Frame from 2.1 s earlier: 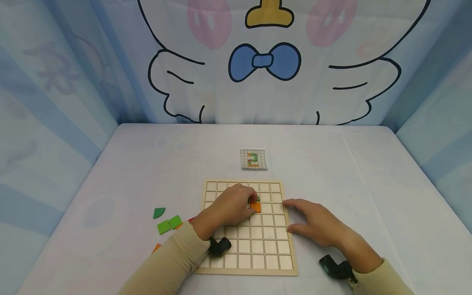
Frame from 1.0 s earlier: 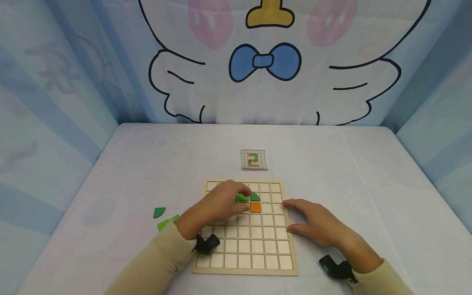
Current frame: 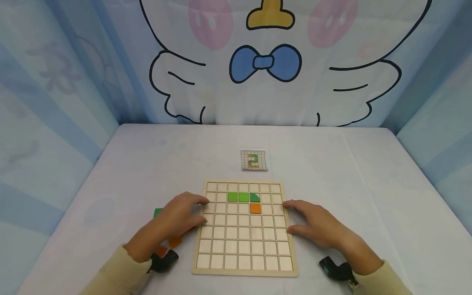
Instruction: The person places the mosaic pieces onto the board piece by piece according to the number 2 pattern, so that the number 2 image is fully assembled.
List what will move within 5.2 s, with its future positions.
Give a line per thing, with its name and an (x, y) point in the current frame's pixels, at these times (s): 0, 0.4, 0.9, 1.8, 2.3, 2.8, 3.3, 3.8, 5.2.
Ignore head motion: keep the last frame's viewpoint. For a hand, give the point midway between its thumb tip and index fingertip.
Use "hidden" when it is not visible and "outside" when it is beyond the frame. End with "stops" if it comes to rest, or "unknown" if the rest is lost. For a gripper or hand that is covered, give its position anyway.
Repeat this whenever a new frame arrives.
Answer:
red quarter-circle tile: (193, 220) (193, 220) (193, 216) (192, 211) (205, 208) (228, 211) (246, 214) (252, 217) (255, 219)
left hand: (209, 210) (201, 216) (198, 216) (194, 211) (208, 208) (230, 211) (247, 213) (252, 216) (257, 216)

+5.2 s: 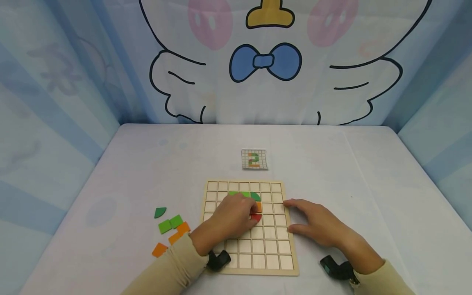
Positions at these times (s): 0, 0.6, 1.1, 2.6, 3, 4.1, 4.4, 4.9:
orange square tile: (184, 228) (184, 228) (184, 228) (184, 228) (186, 227) (191, 223) (192, 221) (208, 216)
left hand: (257, 215) (246, 213) (220, 209) (187, 222) (188, 224) (191, 223) (191, 221) (208, 216)

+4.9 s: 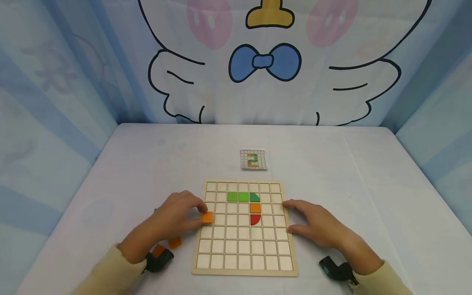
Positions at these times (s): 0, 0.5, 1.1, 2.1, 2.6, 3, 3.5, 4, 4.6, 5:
orange square tile: (207, 217) (225, 218) (239, 221) (245, 219) stops
left hand: (207, 217) (225, 216) (238, 219) (244, 217) (242, 215) (226, 211) (194, 211) (177, 217) (161, 213) (162, 212)

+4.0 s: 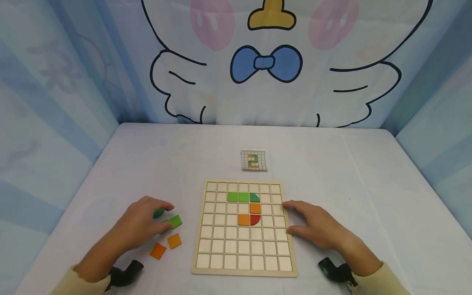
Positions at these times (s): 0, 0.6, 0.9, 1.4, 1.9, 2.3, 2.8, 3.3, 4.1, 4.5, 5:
dark green quarter-circle tile: (159, 213) (159, 211) (159, 211) (160, 209) (160, 207) (164, 206) (165, 205) (175, 205) (206, 210) (218, 215) (228, 217)
left hand: (177, 217) (161, 212) (162, 211) (166, 209) (165, 207) (169, 205) (170, 205) (181, 204) (211, 209) (223, 213) (232, 215)

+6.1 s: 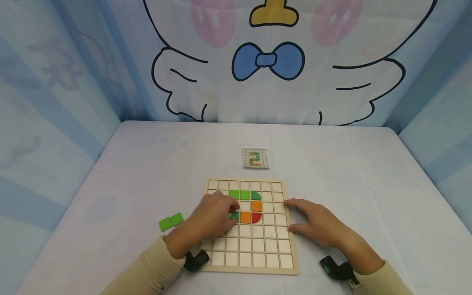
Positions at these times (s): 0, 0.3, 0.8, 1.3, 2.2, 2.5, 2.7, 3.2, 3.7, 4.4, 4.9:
light green square tile: (176, 219) (176, 219) (176, 219) (176, 219) (176, 219) (177, 218) (177, 217) (179, 216) (197, 217) (222, 223) (228, 230)
left hand: (239, 214) (234, 212) (213, 208) (195, 207) (181, 218) (180, 218) (180, 218) (182, 216) (198, 216) (223, 221) (230, 228)

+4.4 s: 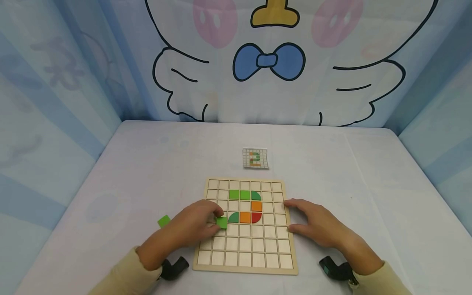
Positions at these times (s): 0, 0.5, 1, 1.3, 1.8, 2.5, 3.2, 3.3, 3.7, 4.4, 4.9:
light green square tile: (222, 223) (228, 229) (231, 230) stops
left hand: (223, 221) (230, 228) (232, 228) (231, 227) (231, 227) (216, 213) (188, 209) (182, 211) (174, 215) (170, 221) (170, 221)

